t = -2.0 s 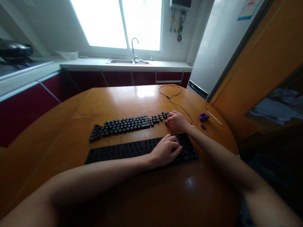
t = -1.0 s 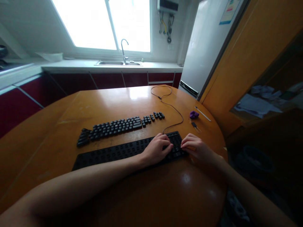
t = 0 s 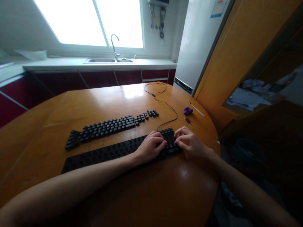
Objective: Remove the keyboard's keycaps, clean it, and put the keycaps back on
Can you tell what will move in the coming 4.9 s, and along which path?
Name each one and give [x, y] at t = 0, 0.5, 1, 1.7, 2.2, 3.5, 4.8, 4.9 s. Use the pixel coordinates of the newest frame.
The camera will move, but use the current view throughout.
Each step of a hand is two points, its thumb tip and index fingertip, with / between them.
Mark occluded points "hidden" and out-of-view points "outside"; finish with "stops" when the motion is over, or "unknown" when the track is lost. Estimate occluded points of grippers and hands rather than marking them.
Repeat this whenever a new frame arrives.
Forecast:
black keycap: [157, 114] [157, 114] [158, 116] [174, 136] [172, 136] [173, 139] hidden hidden
left hand: [167, 142]/[165, 148] [166, 143]/[164, 149] [166, 142]/[164, 149] [166, 140]/[163, 148] [166, 141]/[164, 147] [166, 141]/[164, 148] [151, 119]/[152, 122] [157, 122]/[156, 123]
right hand: [177, 141]/[178, 145] [159, 115]/[156, 112] [160, 118]/[159, 118] [178, 141]/[175, 139] [178, 140]/[174, 142] [177, 136]/[176, 141] [154, 119]/[153, 120] [158, 120]/[158, 121]

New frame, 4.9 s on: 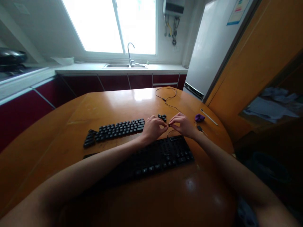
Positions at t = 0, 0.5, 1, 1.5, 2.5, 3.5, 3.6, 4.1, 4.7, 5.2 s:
black keycap: [169, 125] [180, 147] [180, 148] [180, 148] hidden hidden hidden hidden hidden hidden
black keycap: [167, 127] [177, 148] [177, 151] [177, 150] hidden hidden hidden hidden hidden hidden
black keycap: hidden [165, 121] [165, 121] [165, 121] [165, 121] [182, 143] [184, 147] [183, 148] hidden hidden
left hand: [168, 127]/[167, 129] [178, 149]/[176, 151] [179, 152]/[176, 153] [179, 151]/[176, 153] [179, 154]/[178, 154] [166, 137]/[164, 143] [166, 137]/[164, 143] [166, 137]/[164, 143] [164, 135]/[164, 136] [157, 122]/[157, 120]
right hand: [169, 125]/[169, 127] [182, 150]/[181, 152] [182, 151]/[181, 153] [182, 150]/[181, 153] [174, 129]/[171, 129] [183, 144]/[183, 145] [186, 148]/[185, 150] [185, 150]/[184, 153] [186, 141]/[184, 144] [163, 118]/[162, 119]

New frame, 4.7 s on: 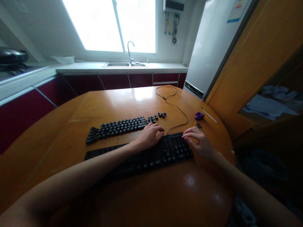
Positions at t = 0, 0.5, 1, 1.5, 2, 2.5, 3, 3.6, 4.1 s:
black keycap: hidden hidden [157, 118] [173, 137] [174, 141] [175, 142] [175, 142] hidden hidden
black keycap: hidden hidden [159, 114] [177, 132] [178, 140] [178, 141] [178, 141] hidden hidden
left hand: [164, 132]/[164, 133] [157, 119]/[157, 118] [157, 119]/[158, 120] [173, 139]/[174, 138] [174, 143]/[175, 141] [177, 144]/[176, 147] [177, 144]/[176, 146] [176, 144]/[176, 146] [178, 146]/[179, 144]
right hand: [186, 138]/[184, 140] [163, 116]/[162, 117] [161, 117]/[161, 119] [177, 132]/[177, 133] [179, 142]/[178, 145] [179, 142]/[178, 145] [179, 144]/[179, 146] [178, 130]/[176, 131] [164, 117]/[163, 119]

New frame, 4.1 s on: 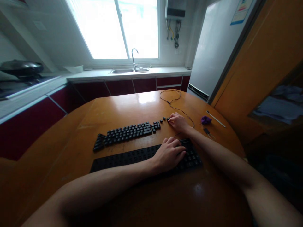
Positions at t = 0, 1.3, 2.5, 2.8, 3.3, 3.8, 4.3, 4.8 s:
black keycap: [169, 121] [189, 147] [190, 148] [190, 149] hidden hidden hidden hidden
left hand: [186, 153]/[186, 151] [185, 152]/[187, 150] [185, 148]/[185, 150] [184, 149]/[184, 150] [185, 149]/[184, 150] [181, 143]/[182, 142] [163, 120]/[161, 116] [164, 120]/[163, 116]
right hand: [169, 122]/[169, 124] [190, 148]/[189, 150] [192, 150]/[191, 153] [191, 150]/[193, 155] [193, 136]/[190, 137] [171, 119]/[169, 118] [169, 120]/[167, 118] [169, 120]/[166, 117]

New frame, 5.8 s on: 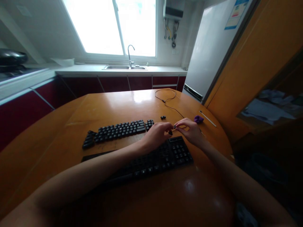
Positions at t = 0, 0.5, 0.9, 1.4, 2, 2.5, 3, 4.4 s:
black keycap: [170, 132] [174, 141] [173, 143] [172, 144] [172, 145] hidden hidden hidden
black keycap: [174, 127] [177, 140] [176, 141] [176, 141] [177, 143] hidden hidden hidden
black keycap: [162, 118] [162, 118] [162, 118] [162, 118] [162, 118] [163, 118] [164, 118] [179, 141]
black keycap: [164, 117] [164, 117] [164, 117] [164, 117] [164, 117] [167, 117] [168, 118] [183, 140]
left hand: [170, 134]/[174, 130] [174, 143]/[176, 144] [174, 144]/[175, 146] [174, 144]/[175, 146] [174, 148]/[172, 150] [163, 117]/[163, 115] [165, 118]/[165, 118] [182, 145]/[179, 147]
right hand: [176, 128]/[176, 128] [178, 142]/[176, 143] [177, 143]/[176, 146] [177, 143]/[175, 146] [178, 146]/[178, 149] [168, 118]/[167, 117] [168, 119]/[168, 119] [184, 143]/[186, 148]

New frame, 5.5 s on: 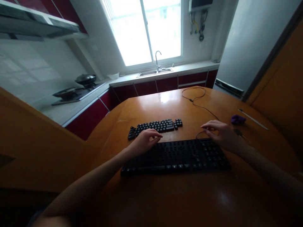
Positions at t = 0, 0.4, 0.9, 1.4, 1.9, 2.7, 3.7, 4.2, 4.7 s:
left hand: [161, 138]/[164, 139] [169, 138]/[171, 141] [170, 139]/[172, 142] [170, 139]/[172, 142] [170, 140]/[172, 143] [171, 140]/[172, 143] [170, 140]/[172, 143] [169, 135]/[172, 134] [177, 128]/[178, 129]
right hand: [204, 130]/[202, 130] [186, 124]/[184, 123] [184, 124]/[183, 123] [184, 122]/[183, 121] [182, 120]/[174, 117] [185, 125]/[185, 125] [185, 124]/[185, 124] [183, 126]/[180, 124] [181, 128]/[179, 129]

